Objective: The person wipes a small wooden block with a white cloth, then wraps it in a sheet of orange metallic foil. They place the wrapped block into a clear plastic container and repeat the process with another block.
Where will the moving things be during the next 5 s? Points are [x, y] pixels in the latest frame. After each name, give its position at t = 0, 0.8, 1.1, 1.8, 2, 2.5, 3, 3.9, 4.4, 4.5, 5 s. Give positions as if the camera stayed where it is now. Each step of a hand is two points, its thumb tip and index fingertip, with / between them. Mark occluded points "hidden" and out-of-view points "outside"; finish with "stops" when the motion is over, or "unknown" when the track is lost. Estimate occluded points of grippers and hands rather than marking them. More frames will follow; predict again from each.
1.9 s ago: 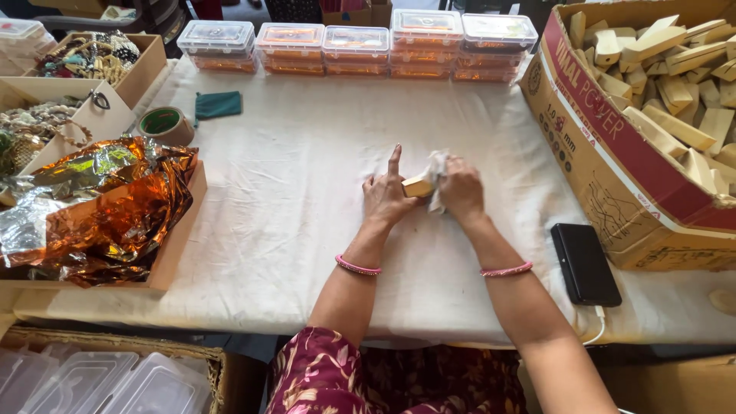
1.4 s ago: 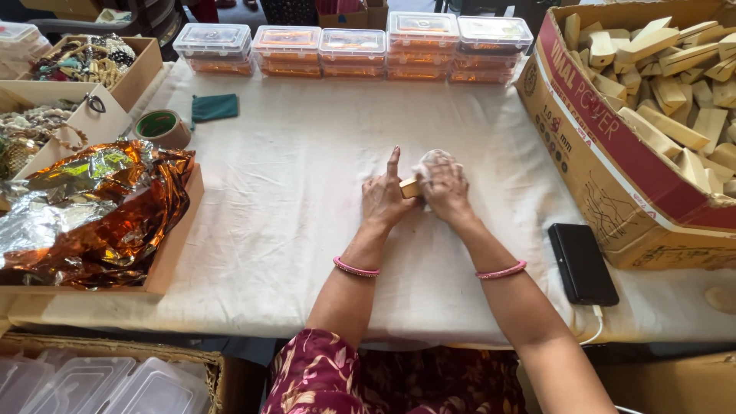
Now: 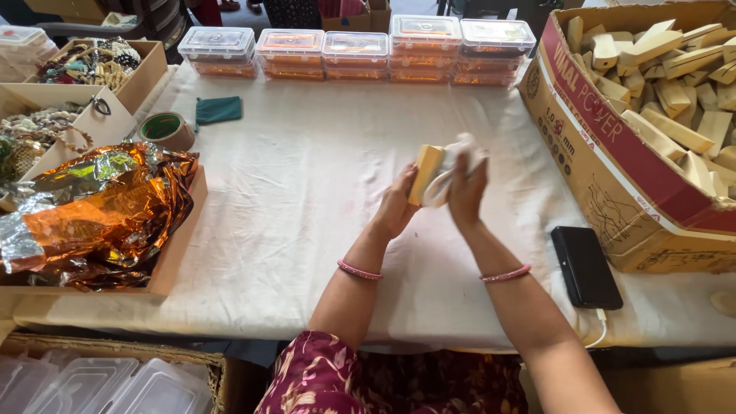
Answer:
small wooden block pair: [425, 174] [414, 191] [399, 170] [437, 191] [432, 178] hidden hidden [405, 177] [412, 191] stops
white wiping cloth: [450, 168] [420, 182] [419, 186] [456, 159] [440, 158] [429, 173] [436, 178] [458, 148] [423, 145] [394, 159] [427, 146]
left hand: [411, 167]/[424, 158] [417, 200]/[412, 162] [405, 162]/[386, 146] [437, 177]/[446, 165] [429, 183]/[434, 158] [427, 182]/[424, 162] [430, 192]/[439, 172] [397, 164]/[405, 155] [403, 165]/[417, 160] [385, 172]/[400, 161] [398, 169]/[412, 161]
right hand: [460, 156]/[461, 148] [425, 168]/[431, 160] [419, 178]/[424, 168] [458, 150]/[455, 143] [454, 149]/[446, 151] [443, 158]/[434, 157] [445, 155]/[431, 157] [474, 151]/[480, 144] [418, 169]/[419, 147] [392, 191]/[389, 169] [421, 171]/[422, 148]

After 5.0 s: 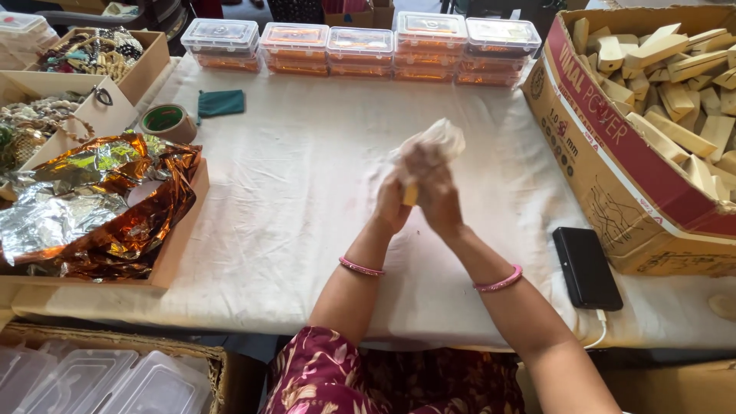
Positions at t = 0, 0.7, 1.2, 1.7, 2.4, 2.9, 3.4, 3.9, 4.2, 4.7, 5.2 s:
small wooden block pair: [411, 192] [393, 156] [411, 176] [408, 186] [413, 184] [412, 187] [406, 191] [402, 183] [364, 158] [393, 175] [424, 194]
white wiping cloth: [431, 146] [395, 178] [430, 160] [425, 154] [424, 152] [424, 154] [424, 152] [422, 142] [374, 178] [393, 166] [424, 164]
left hand: [401, 168]/[415, 160] [380, 162]/[401, 155] [412, 172]/[391, 149] [401, 165]/[408, 148] [411, 172]/[420, 158] [414, 174]/[421, 161] [408, 171]/[415, 163] [374, 153]/[406, 151] [336, 154]/[361, 141] [376, 159]/[387, 147] [432, 188]/[429, 172]
right hand: [425, 171]/[426, 148] [401, 199]/[390, 194] [445, 166]/[440, 162] [430, 172]/[423, 157] [437, 167]/[431, 155] [439, 162]/[433, 158] [429, 166]/[427, 155] [404, 181]/[411, 147] [373, 221]/[367, 197] [393, 185]/[414, 146] [440, 157]/[429, 157]

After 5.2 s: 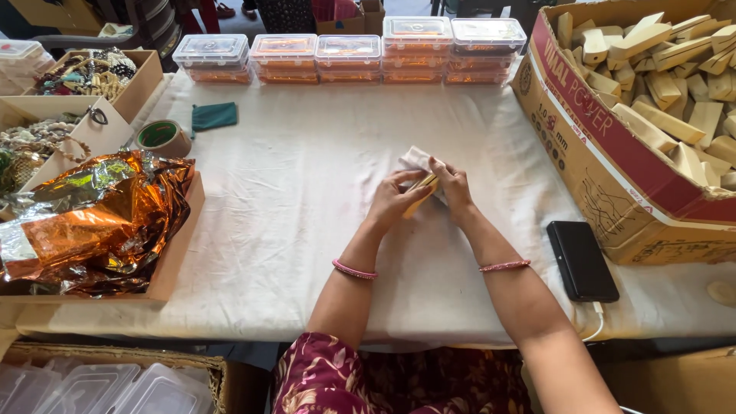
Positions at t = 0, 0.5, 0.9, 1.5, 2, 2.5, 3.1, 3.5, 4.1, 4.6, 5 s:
small wooden block pair: [421, 194] [384, 150] [365, 163] [369, 161] [372, 159] [403, 184] [403, 186] [373, 160] [377, 154] stops
white wiping cloth: [420, 164] [376, 179] [376, 190] [392, 172] [375, 189] [419, 174] [412, 171] [397, 174] [373, 186] stops
left hand: [428, 188]/[425, 172] [369, 161]/[381, 148] [348, 162]/[363, 149] [375, 166]/[393, 155] [354, 169]/[366, 153] [410, 191]/[399, 165] [415, 198]/[380, 147] [378, 162]/[356, 149] [361, 157]/[386, 151] [364, 164]/[380, 153] [363, 157]/[374, 164]
right hand: [435, 157]/[425, 158] [380, 208]/[375, 173] [373, 220]/[368, 195] [385, 199]/[381, 180] [368, 220]/[359, 200] [429, 185]/[428, 170] [427, 181]/[422, 173] [407, 190]/[405, 180] [380, 215]/[378, 203] [377, 209]/[374, 189] [381, 208]/[381, 190]

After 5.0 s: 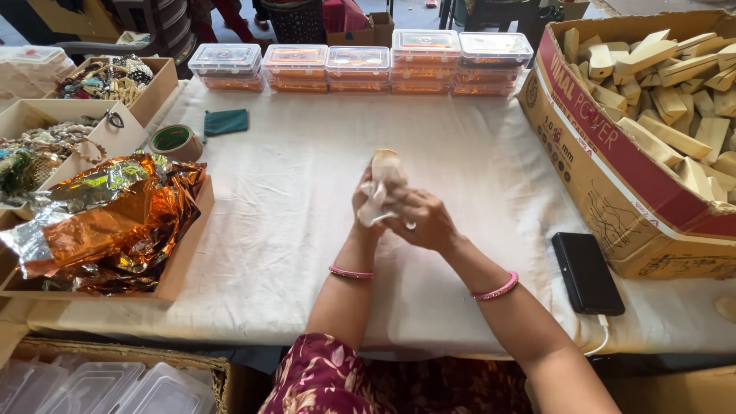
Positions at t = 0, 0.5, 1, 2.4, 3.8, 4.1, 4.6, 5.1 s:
small wooden block pair: [385, 158] [394, 161] [385, 167] [387, 165] [414, 183] [412, 183] [412, 192] [404, 194]
white wiping cloth: [381, 190] [384, 185] [388, 185] [393, 184] [432, 164] [429, 167] [430, 161] [432, 159]
left hand: [372, 164]/[383, 172] [367, 165]/[395, 163] [372, 166]/[390, 155] [376, 170]/[392, 160] [421, 189]/[421, 169] [420, 187]/[420, 168] [413, 179]/[416, 159] [396, 176]/[408, 164]
right hand: [389, 215]/[389, 197] [391, 216]/[386, 207] [397, 207]/[387, 198] [400, 207]/[387, 200] [442, 174]/[435, 165] [439, 175]/[431, 169] [435, 178]/[429, 164] [424, 181]/[413, 168]

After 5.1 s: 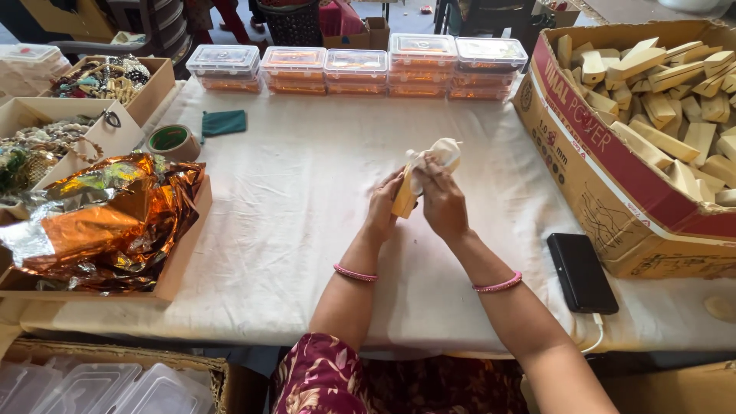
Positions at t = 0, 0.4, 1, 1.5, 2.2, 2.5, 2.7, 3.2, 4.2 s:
small wooden block pair: [405, 195] [405, 195] [398, 177] [404, 189] [413, 205] [408, 189] [393, 170] [408, 171] [390, 175]
white wiping cloth: [435, 160] [434, 158] [414, 174] [415, 169] [443, 181] [434, 178] [398, 188] [411, 186] [403, 199]
left hand: [398, 177]/[409, 166] [396, 173]/[407, 165] [384, 176]/[397, 162] [409, 194]/[400, 162] [424, 216]/[410, 162] [412, 185]/[385, 159] [379, 166]/[391, 160] [392, 179]/[402, 169] [372, 171]/[383, 161]
right hand: [426, 182]/[415, 169] [420, 185]/[413, 167] [413, 194]/[403, 175] [418, 193]/[411, 185] [427, 195]/[423, 190] [428, 195]/[427, 187] [401, 209]/[395, 203] [407, 204]/[397, 197] [404, 212]/[386, 205]

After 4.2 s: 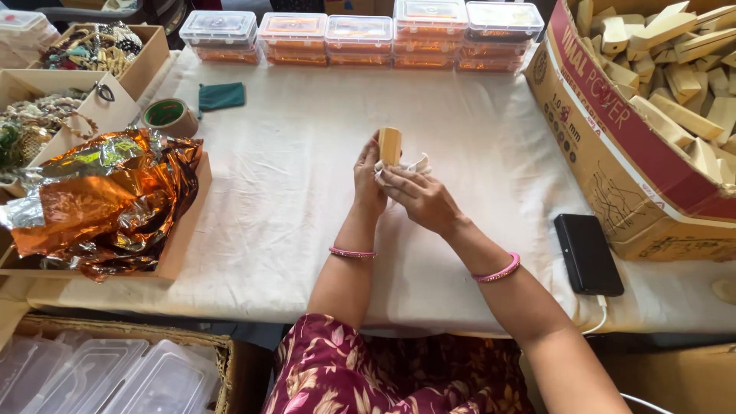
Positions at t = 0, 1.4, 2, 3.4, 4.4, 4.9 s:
small wooden block pair: [390, 147] [407, 147] [406, 149] [399, 165] [415, 163] [391, 148]
white wiping cloth: [403, 171] [409, 160] [412, 164] [421, 155] [437, 152] [421, 139]
left hand: [371, 143]/[383, 132] [368, 139]/[403, 137] [364, 141]/[405, 137] [393, 145]/[409, 143] [417, 175]/[409, 131] [393, 141]/[378, 137]
right hand: [404, 185]/[385, 177] [412, 177]/[400, 165] [410, 181]/[397, 174] [422, 161]/[414, 145] [445, 140]/[450, 123] [431, 157]/[418, 145]

